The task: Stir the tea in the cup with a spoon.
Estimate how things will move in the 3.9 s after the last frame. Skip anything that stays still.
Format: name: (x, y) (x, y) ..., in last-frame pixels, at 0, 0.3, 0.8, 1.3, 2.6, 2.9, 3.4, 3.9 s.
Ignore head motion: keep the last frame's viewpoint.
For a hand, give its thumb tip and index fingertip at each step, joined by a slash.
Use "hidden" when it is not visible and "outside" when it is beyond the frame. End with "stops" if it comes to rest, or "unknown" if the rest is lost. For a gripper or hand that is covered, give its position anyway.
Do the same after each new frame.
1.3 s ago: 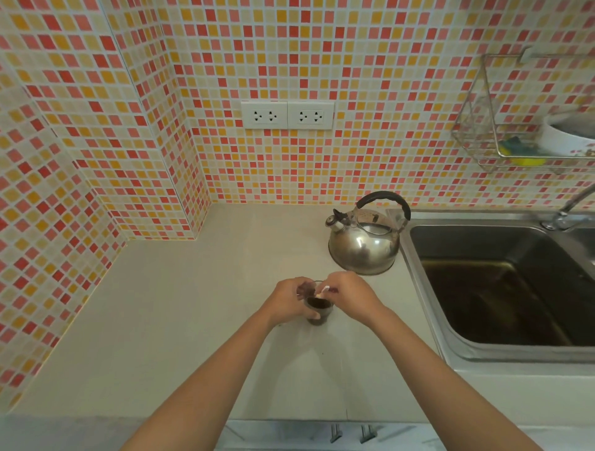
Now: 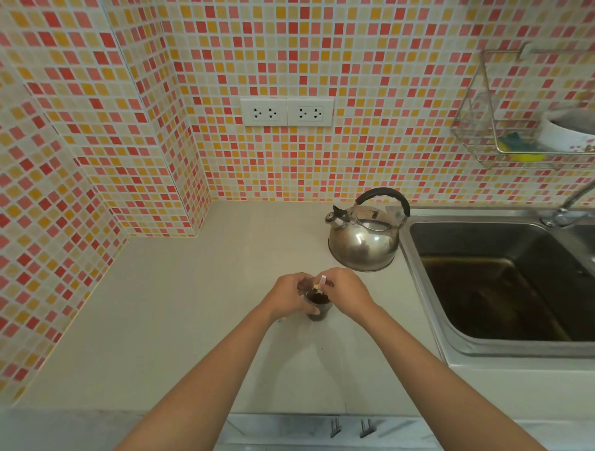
right hand: (323, 282)/(318, 288) (332, 279)/(329, 283) (327, 286)/(320, 293) (319, 287)/(320, 297) (319, 284)/(319, 294) (319, 285)/(319, 295) (334, 277)/(332, 292) (329, 280)/(325, 295)

